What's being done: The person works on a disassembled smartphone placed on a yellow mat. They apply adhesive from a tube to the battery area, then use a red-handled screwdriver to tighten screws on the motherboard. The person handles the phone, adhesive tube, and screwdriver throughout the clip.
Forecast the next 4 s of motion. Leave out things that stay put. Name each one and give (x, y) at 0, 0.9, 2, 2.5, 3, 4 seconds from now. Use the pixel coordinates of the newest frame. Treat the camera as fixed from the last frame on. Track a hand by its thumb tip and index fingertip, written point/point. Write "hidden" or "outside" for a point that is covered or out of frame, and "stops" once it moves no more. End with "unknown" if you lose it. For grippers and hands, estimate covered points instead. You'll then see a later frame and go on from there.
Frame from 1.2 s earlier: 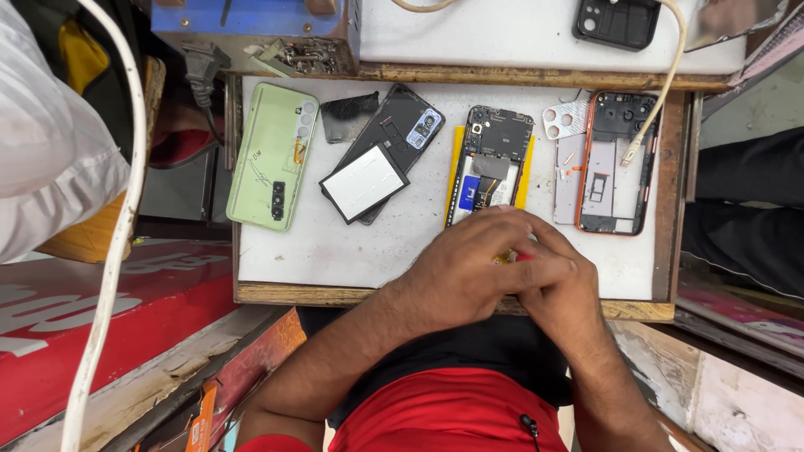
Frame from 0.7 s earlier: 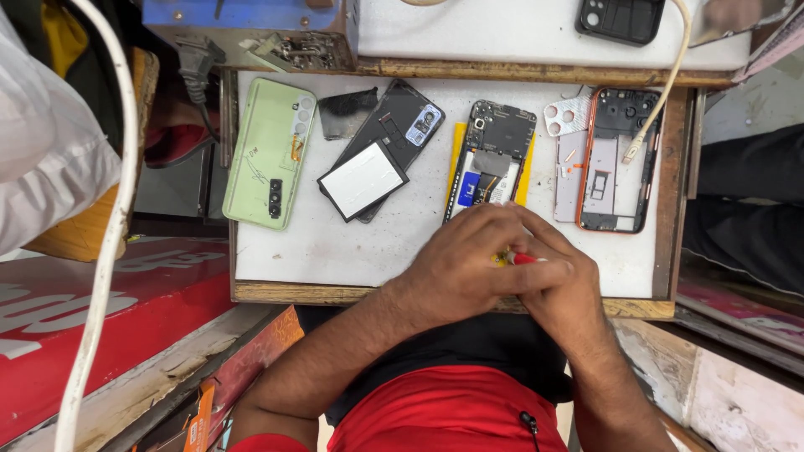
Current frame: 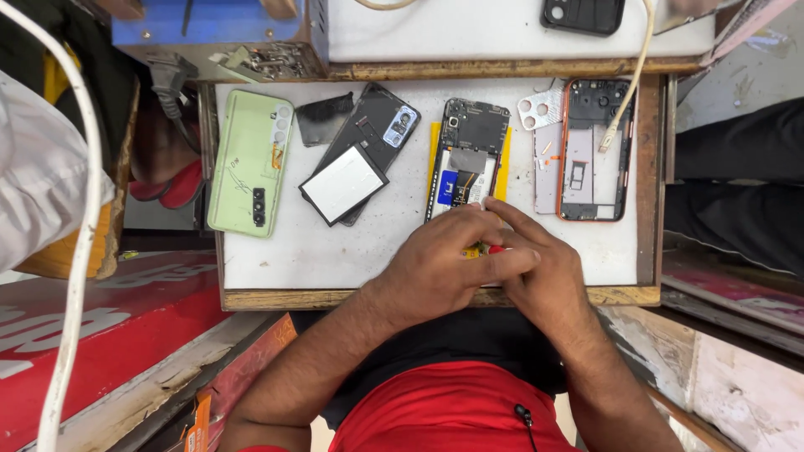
red-handled screwdriver: (491, 250) (383, 222) (334, 199) (251, 215) (320, 198) (325, 120)
flat white phone battery with black edges: (343, 185) (343, 185) (340, 167) (310, 185) (368, 210) (375, 197)
left hand: (502, 263)/(540, 263) (398, 238)/(348, 195) (345, 206)/(322, 178) (282, 197)/(279, 187) (333, 213)/(312, 173) (377, 236)/(370, 178)
right hand: (496, 251)/(487, 229) (519, 239)/(514, 230) (497, 247)/(486, 240) (493, 249)/(490, 240) (513, 248)/(506, 243) (514, 240)/(508, 242)

